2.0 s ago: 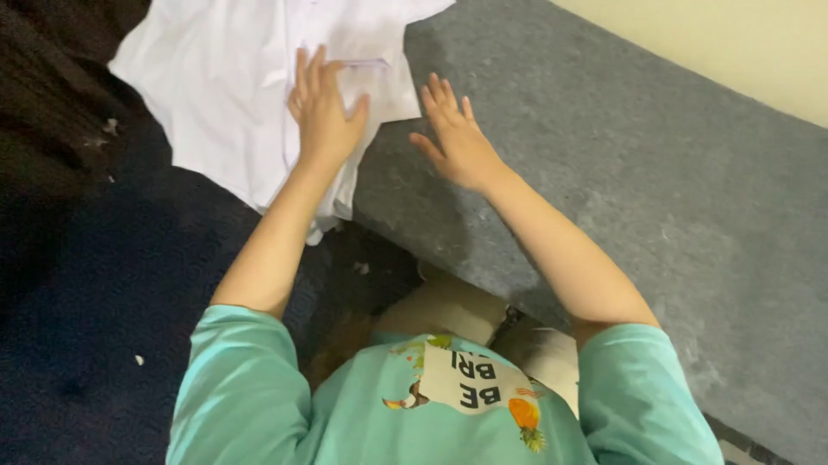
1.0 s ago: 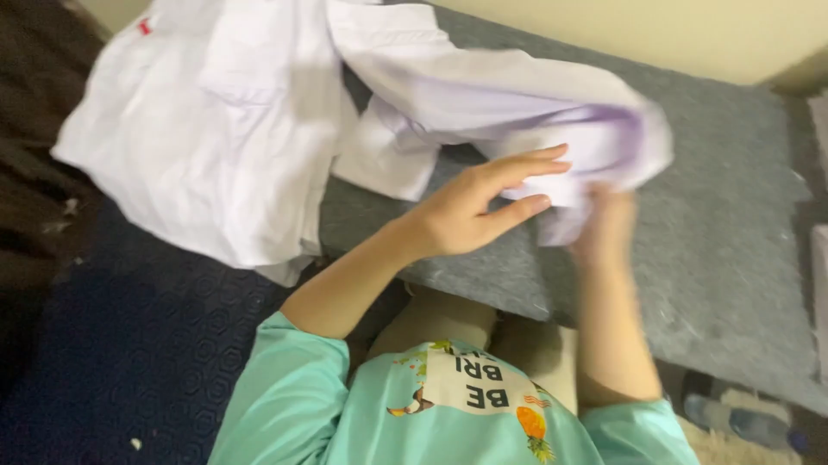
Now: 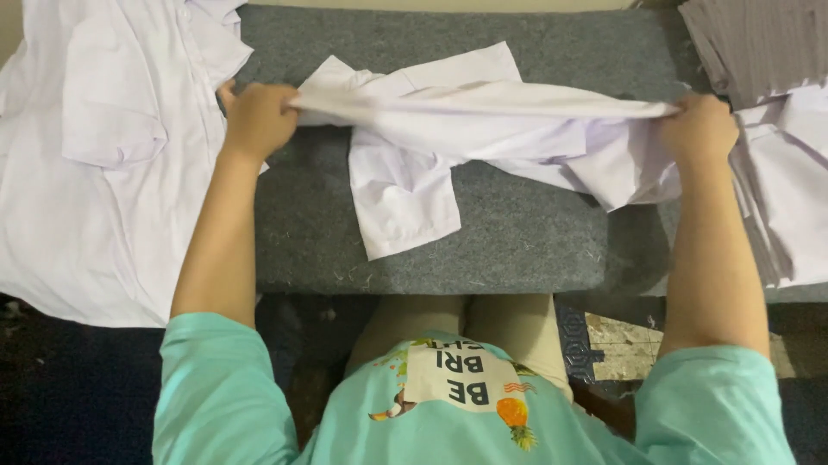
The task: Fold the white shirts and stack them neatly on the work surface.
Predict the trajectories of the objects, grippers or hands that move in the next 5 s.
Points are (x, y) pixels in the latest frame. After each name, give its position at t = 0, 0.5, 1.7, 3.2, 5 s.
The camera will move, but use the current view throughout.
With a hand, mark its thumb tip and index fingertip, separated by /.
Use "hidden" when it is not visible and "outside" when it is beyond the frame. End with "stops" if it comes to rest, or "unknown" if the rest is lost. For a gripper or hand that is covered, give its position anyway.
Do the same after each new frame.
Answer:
white short-sleeved shirt with badge: (485, 127) hidden (466, 114) (468, 150) (441, 49)
left hand: (284, 105)/(299, 111) (216, 87)/(239, 41) (361, 107)/(347, 79) (269, 187)/(272, 184) (201, 67)/(211, 67)
right hand: (667, 117)/(673, 106) outside (507, 129)/(499, 116) (635, 196)/(658, 190) (732, 55)/(728, 80)

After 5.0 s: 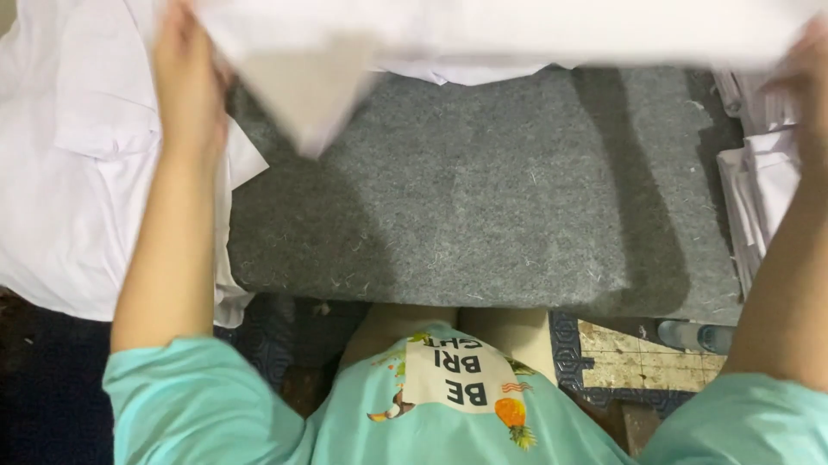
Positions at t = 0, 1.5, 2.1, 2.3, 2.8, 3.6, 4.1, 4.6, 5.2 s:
white short-sleeved shirt with badge: (479, 36) (488, 173) (471, 130) (470, 122) (474, 96) (463, 122) (459, 148) (471, 155) (471, 160)
left hand: (225, 38)/(236, 40) (350, 139)/(348, 125) (298, 166)/(275, 176) (302, 187)/(294, 202) (259, 51)/(261, 68) (268, 185)/(271, 201) (291, 257)/(289, 268) (323, 173)/(327, 124) (272, 123)/(256, 136)
right hand: (771, 62)/(764, 87) (709, 223)/(705, 196) (669, 205)/(677, 204) (652, 247)/(652, 250) (728, 119)/(714, 124) (660, 220)/(658, 228) (674, 259)/(680, 245) (683, 213)/(691, 209) (654, 191)/(670, 199)

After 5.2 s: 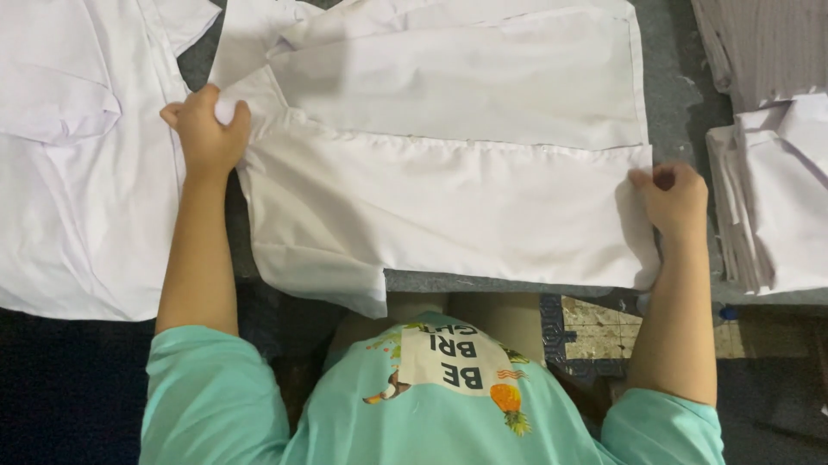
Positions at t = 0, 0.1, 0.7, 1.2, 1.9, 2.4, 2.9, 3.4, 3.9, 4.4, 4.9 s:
white short-sleeved shirt with badge: (453, 142) (454, 133) (447, 132) (446, 124) (448, 123) (443, 125) (437, 128) (436, 119) stops
left hand: (238, 102)/(222, 116) (235, 94)/(210, 118) (248, 138)/(208, 129) (252, 194)/(242, 216) (337, 171)/(318, 139) (430, 196)/(420, 147) (504, 231)/(492, 181) (371, 175)/(353, 140) (446, 202)/(443, 164) (251, 168)/(228, 139) (363, 185)/(346, 147)
right hand: (637, 171)/(652, 178) (643, 171)/(658, 178) (664, 179)/(684, 177) (647, 190)/(652, 208) (541, 189)/(563, 161) (624, 149)/(626, 124) (618, 146)/(633, 129) (572, 182)/(592, 161) (449, 186)/(460, 149) (601, 181)/(627, 157) (529, 183)/(554, 154)

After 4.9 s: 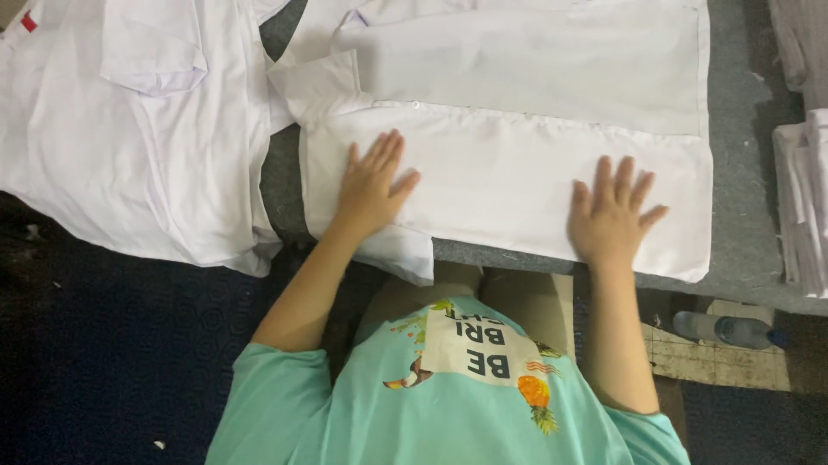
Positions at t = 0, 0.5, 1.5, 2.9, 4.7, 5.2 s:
white short-sleeved shirt with badge: (507, 114) (507, 114) (507, 114) (492, 120) (482, 121) (476, 116)
left hand: (414, 174)/(399, 136) (352, 151)/(305, 114) (308, 190)/(290, 180) (334, 255)/(337, 249) (288, 201)/(296, 222) (240, 190)/(237, 184)
right hand: (581, 182)/(608, 157) (605, 166)/(656, 147) (695, 233)/(712, 241) (691, 247)/(703, 252) (782, 245)/(780, 221) (736, 230)/(736, 218)

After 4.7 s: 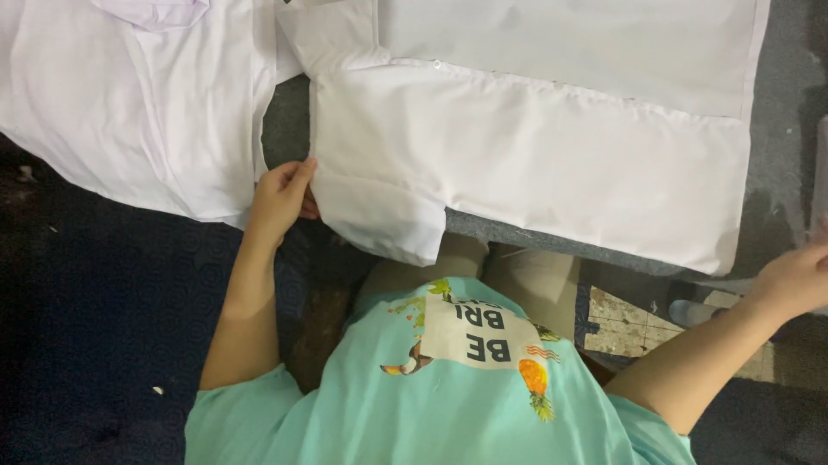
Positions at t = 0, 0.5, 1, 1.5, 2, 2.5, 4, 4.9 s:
white short-sleeved shirt with badge: (530, 88) (523, 82) (532, 86) (536, 101) (514, 108) (512, 106) (507, 104) (516, 127)
left hand: (313, 161)/(319, 184) (264, 145)/(262, 138) (306, 158)/(309, 163) (278, 135)/(287, 160) (291, 150)/(273, 189) (296, 149)/(285, 163) outside (292, 4)/(291, 59)
right hand: outside (787, 226)/(789, 213) (772, 237)/(760, 225) (768, 271)/(800, 231) (708, 238)/(710, 260) (719, 230)/(724, 246) outside (692, 119)/(690, 181)

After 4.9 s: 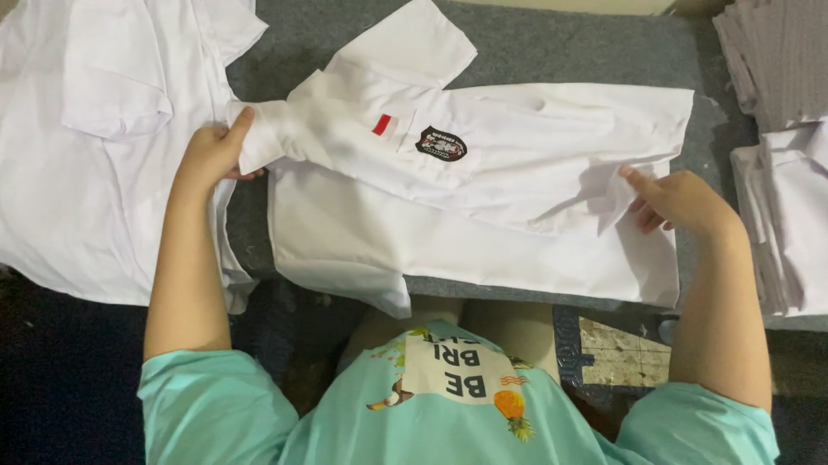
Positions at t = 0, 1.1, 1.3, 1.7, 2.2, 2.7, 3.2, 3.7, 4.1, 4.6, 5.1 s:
white short-sleeved shirt with badge: (472, 187) (479, 181) (476, 183) (483, 186) (488, 179) (482, 178) (473, 180) (477, 169) (470, 170) (467, 162) (470, 162)
left hand: (254, 109)/(257, 152) (280, 73)/(248, 50) (353, 41)/(323, 33) (347, 5)/(336, 20) outside/(326, 4) outside (330, 16)/(319, 1) (278, 118)/(255, 176) (273, 129)/(274, 134) (261, 121)/(266, 132) (255, 121)/(251, 151)
right hand: (623, 169)/(635, 222) (715, 172)/(709, 175) (668, 136)/(672, 142) (686, 106)/(691, 114) (670, 50)/(686, 69) (670, 41)/(668, 55) (670, 44)/(674, 58) (682, 136)/(695, 138) (654, 166)/(666, 170) (652, 153)/(665, 160) (659, 156)/(673, 165)

